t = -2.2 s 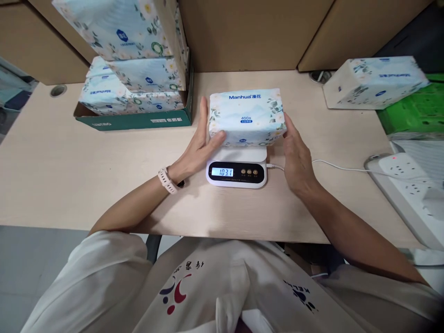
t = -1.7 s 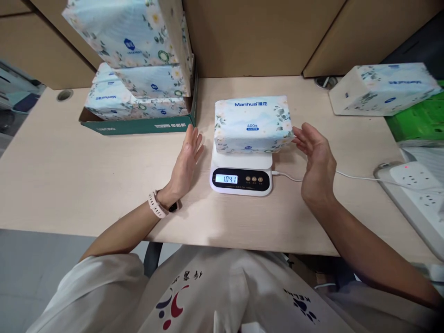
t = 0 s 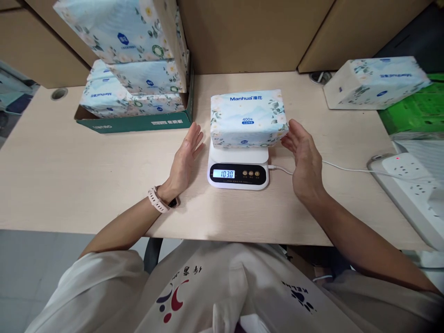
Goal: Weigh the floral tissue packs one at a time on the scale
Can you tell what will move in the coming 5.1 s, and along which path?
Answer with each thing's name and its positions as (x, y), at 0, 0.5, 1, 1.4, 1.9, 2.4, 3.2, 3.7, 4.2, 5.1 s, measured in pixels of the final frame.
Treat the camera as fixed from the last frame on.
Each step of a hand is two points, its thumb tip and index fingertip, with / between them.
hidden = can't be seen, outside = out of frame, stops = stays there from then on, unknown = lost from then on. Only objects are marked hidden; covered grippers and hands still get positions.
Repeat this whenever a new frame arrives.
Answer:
floral tissue pack: (248, 118) (250, 116) (311, 91) (322, 79) (315, 81) stops
floral tissue pack: (119, 30) (119, 30) (119, 30) (119, 30) (119, 30) (190, 53) (243, 131) stops
left hand: (186, 138)/(200, 119) (236, 126)/(228, 90) (289, 104)/(294, 77) (293, 96)/(305, 73) unknown
right hand: (303, 141)/(286, 120) (277, 133)/(288, 104) (316, 110)/(335, 92) (303, 121)/(318, 98) outside/(203, 11) unknown

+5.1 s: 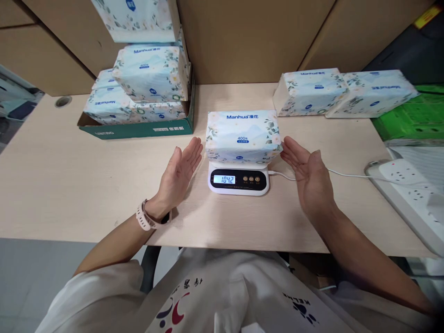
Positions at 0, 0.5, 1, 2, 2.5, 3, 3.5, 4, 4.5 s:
floral tissue pack: (243, 137) (243, 137) (243, 137) outside (426, 54) stops
floral tissue pack: (151, 73) (151, 73) (151, 73) (151, 73) (151, 73) (196, 102) (243, 133) stops
left hand: (177, 142)/(200, 134) (177, 143)/(200, 134) (178, 142)/(198, 133) (441, 15)/(438, 1) outside unknown
right hand: (319, 148)/(282, 136) (316, 148)/(281, 136) (309, 148)/(280, 136) outside outside unknown

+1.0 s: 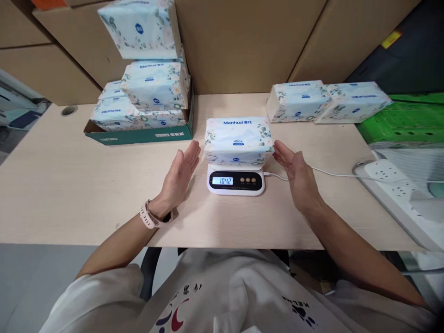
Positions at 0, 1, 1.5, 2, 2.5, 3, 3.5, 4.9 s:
floral tissue pack: (239, 141) (415, 52) (385, 72) stops
floral tissue pack: (155, 85) (155, 85) (155, 85) (191, 107) (239, 136) stops
left hand: (180, 145)/(198, 138) (397, 40)/(395, 28) (210, 7)/outside unknown
right hand: (298, 149)/(273, 140) outside (413, 30)/(412, 15) unknown

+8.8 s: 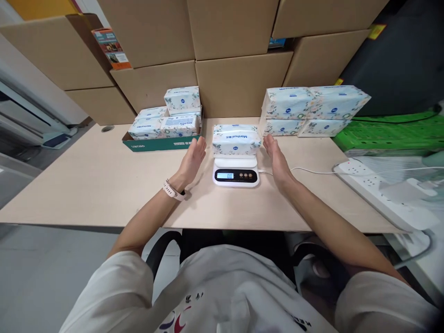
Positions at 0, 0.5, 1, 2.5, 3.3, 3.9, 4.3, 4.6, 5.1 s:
floral tissue pack: (236, 141) (236, 141) (236, 141) (267, 115) (350, 79) stops
floral tissue pack: (182, 99) (182, 99) (182, 99) (182, 99) (182, 99) (182, 99) (180, 93) (224, 116) (238, 140)
left hand: (193, 137)/(201, 135) (191, 137)/(203, 137) (192, 138)/(205, 137) (249, 128)/(251, 108) (283, 92)/(280, 67) (152, 84)/(161, 90) (162, 84)/(175, 87) (204, 131)/(213, 118) (205, 149)/(211, 138)
right hand: (275, 136)/(265, 130) (281, 131)/(267, 127) (287, 132)/(262, 131) (291, 117)/(295, 98) (420, 49)/(418, 44) (201, 76)/(197, 90) unknown

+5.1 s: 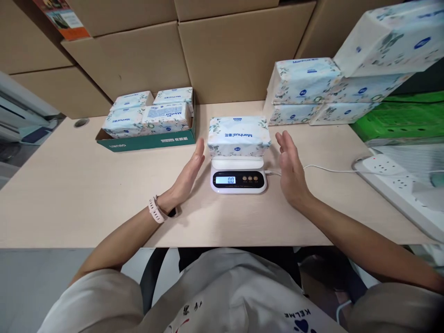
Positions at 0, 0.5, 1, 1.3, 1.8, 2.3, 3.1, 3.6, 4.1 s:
floral tissue pack: (239, 136) (239, 136) (239, 136) (239, 136) (239, 136) (239, 136) (258, 103) (304, 47) (312, 44)
left hand: (198, 152)/(205, 135) (194, 155)/(206, 141) (187, 154)/(206, 140) (191, 155)/(205, 140) (188, 154)/(202, 138) (181, 147)/(197, 133) unknown
right hand: (279, 153)/(281, 128) (277, 158)/(276, 137) (282, 163)/(281, 135) (281, 163)/(281, 133) (278, 161)/(280, 132) (274, 162)/(274, 131) (276, 125)/(301, 84) (327, 35)/(330, 22) (341, 32)/outside

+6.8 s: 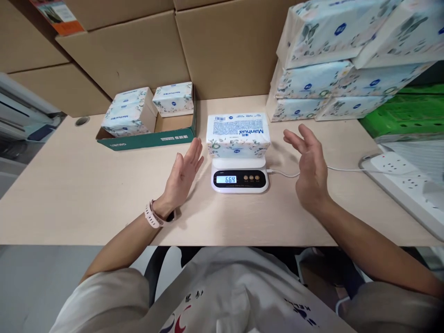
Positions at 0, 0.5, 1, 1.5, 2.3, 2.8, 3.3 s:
floral tissue pack: (238, 135) (238, 135) (238, 135) (238, 135) (238, 135) (238, 135) (250, 130)
left hand: (178, 148)/(201, 135) (180, 150)/(201, 137) (181, 150)/(202, 138) (182, 150)/(202, 138) (180, 149)/(199, 137) (175, 147)/(199, 136) (235, 115)/(239, 107)
right hand: (304, 156)/(298, 126) (304, 156)/(293, 128) (303, 154)/(292, 128) (305, 154)/(299, 126) (303, 151)/(304, 123) (297, 149)/(275, 134) (274, 136)/(273, 114)

